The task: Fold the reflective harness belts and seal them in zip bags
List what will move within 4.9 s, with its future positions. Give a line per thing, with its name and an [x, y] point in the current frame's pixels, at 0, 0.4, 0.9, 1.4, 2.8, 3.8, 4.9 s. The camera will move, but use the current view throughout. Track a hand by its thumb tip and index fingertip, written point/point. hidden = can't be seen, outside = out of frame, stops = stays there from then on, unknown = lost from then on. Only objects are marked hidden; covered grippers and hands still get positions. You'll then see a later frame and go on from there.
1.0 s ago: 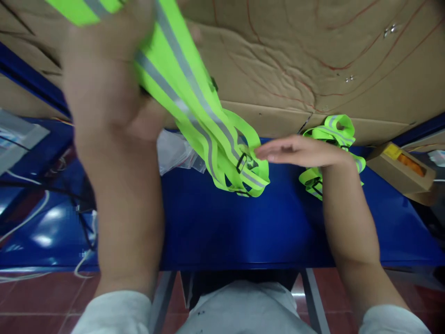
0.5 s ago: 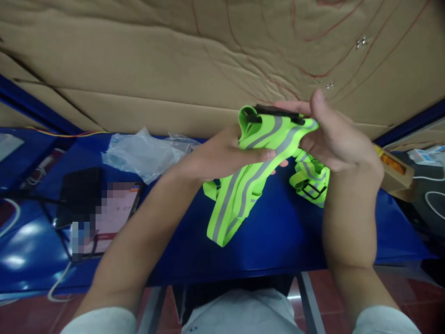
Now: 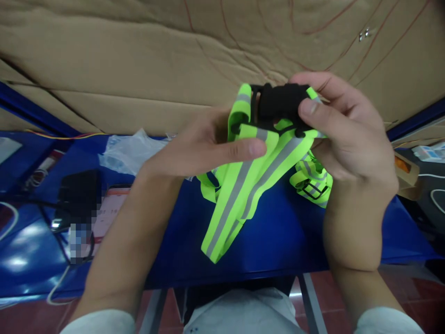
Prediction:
neon green reflective harness belt: [254, 153] [268, 141] [258, 154] [270, 167] [255, 159] [262, 136] [258, 135]
left hand: [271, 155]/[277, 131] [283, 129]/[296, 116] [273, 127]/[273, 105] [283, 159]/[280, 140] [283, 139]/[299, 142] [277, 148]/[291, 139] [267, 134]/[282, 129]
right hand: [297, 100]/[294, 82] [355, 42]/[297, 66] [269, 130]/[270, 88] [283, 108]/[278, 116] [302, 122]/[274, 113] [291, 106]/[282, 77] [273, 123]/[273, 99]

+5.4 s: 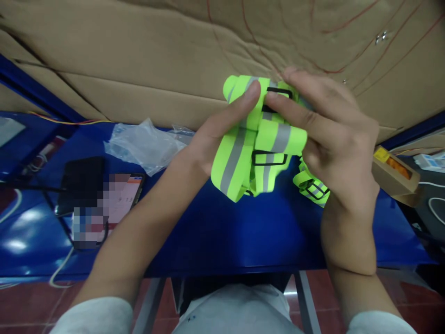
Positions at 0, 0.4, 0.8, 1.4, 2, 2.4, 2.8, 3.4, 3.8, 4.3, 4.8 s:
neon green reflective harness belt: [257, 137] [237, 96] [235, 88] [233, 94] [212, 88] [199, 83] [206, 99] [245, 81] [232, 85] [197, 67] [210, 71]
right hand: [303, 124]/[266, 97] [288, 105]/[287, 121] [251, 126]/[267, 101] [247, 129]/[258, 119] [241, 145]/[254, 145] [239, 146]/[253, 147] [245, 154]/[253, 152] [302, 118]/[289, 125] [266, 128]/[268, 102] [248, 128]/[258, 136] [268, 141]/[281, 140]

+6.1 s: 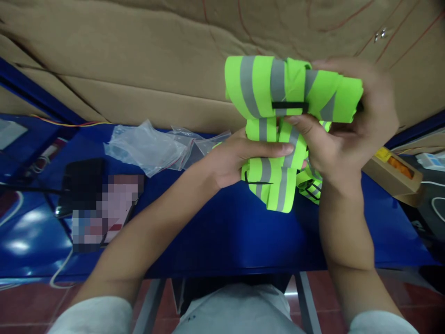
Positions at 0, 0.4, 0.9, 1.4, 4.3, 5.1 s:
neon green reflective harness belt: [282, 116] [309, 85] [267, 137] [270, 138] [303, 168] [273, 189]
clear plastic zip bag: [145, 147] [145, 147] [145, 147] [145, 147] [130, 153] [238, 199]
left hand: [300, 150]/[306, 132] [314, 163]/[311, 155] [291, 104]/[309, 125] [291, 159]/[291, 138] [191, 153]/[191, 142] [258, 190]/[253, 187]
right hand: [293, 110]/[299, 70] [319, 102]/[382, 31] [325, 128]/[291, 99] [273, 151]/[270, 112] [298, 175]/[304, 166] [272, 196]/[271, 181]

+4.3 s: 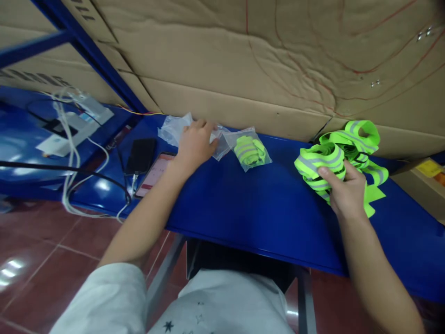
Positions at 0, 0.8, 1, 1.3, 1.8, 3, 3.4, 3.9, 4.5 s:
neon green reflective harness belt: [320, 165] [285, 180] [287, 180] [283, 182] [278, 193] [279, 193] [276, 193] [274, 196] [270, 200]
clear plastic zip bag: [179, 130] [244, 171] [238, 175] [232, 181] [228, 186] [224, 190] [222, 192] [221, 195] [219, 203]
left hand: [218, 140]/[219, 132] [271, 177]/[267, 176] [271, 188]/[272, 170] [261, 209]/[273, 166] [267, 210]/[274, 170] [270, 214]/[283, 176] [266, 214]/[266, 173] [269, 213]/[269, 180] [269, 223]/[258, 192]
right hand: [314, 171]/[321, 163] [284, 185]/[285, 173] [283, 181]/[283, 174] [279, 184]/[278, 176] [272, 193]/[275, 181] [271, 195]/[275, 182] [268, 197]/[276, 184] [267, 200]/[273, 186] [269, 199]/[270, 194]

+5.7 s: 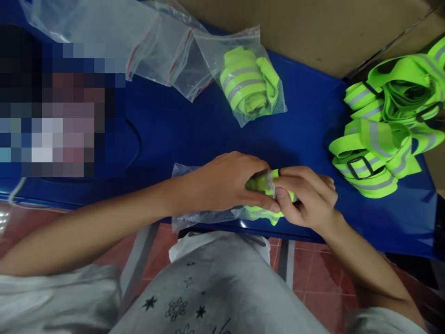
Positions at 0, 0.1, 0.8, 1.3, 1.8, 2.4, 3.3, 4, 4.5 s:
neon green reflective harness belt: [268, 193] [272, 190] [285, 173] [282, 165] [279, 154] [214, 163] [224, 184] [227, 179] [228, 183]
clear plastic zip bag: [209, 199] [209, 199] [214, 160] [215, 154] [217, 157] [228, 167] [230, 175] [232, 171] [232, 174]
left hand: [286, 207]/[259, 188] [286, 211]/[264, 186] [264, 185]/[293, 148] [266, 184]/[304, 154] [273, 179]/[309, 155] [277, 191]/[353, 174] [264, 147]/[262, 147] [249, 108]/[258, 125] [256, 113]/[263, 130]
right hand: [276, 186]/[273, 185] [278, 181]/[279, 173] [294, 156]/[293, 148] [274, 169]/[291, 147] [282, 170]/[294, 146] [258, 209]/[247, 183] [285, 178]/[293, 175] [284, 166]/[283, 172] [286, 178]/[292, 181]

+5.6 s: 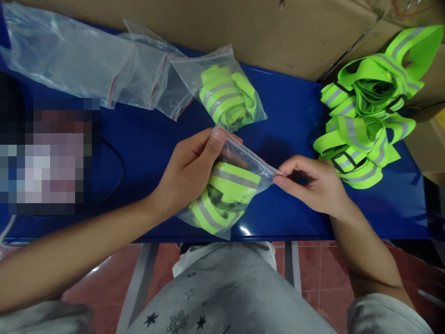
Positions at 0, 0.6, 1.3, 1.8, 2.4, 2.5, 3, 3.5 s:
neon green reflective harness belt: [221, 196] [223, 199] [228, 205] [229, 212] [233, 218] [233, 218] [233, 227] [231, 232]
clear plastic zip bag: [225, 186] [226, 189] [231, 195] [233, 201] [237, 208] [237, 208] [240, 217] [239, 223]
left hand: [229, 129]/[239, 146] [234, 133]/[245, 149] [244, 145]/[255, 154] [250, 154]/[260, 161] [256, 165]/[267, 165] [257, 166]/[269, 166] [268, 185]/[267, 159] [271, 208]/[267, 158]
right hand: [274, 181]/[280, 182] [275, 180]/[281, 184] [270, 182]/[276, 188] [266, 184]/[273, 188] [261, 185]/[270, 189] [261, 184]/[269, 189] [255, 186]/[263, 188] [256, 188]/[258, 185]

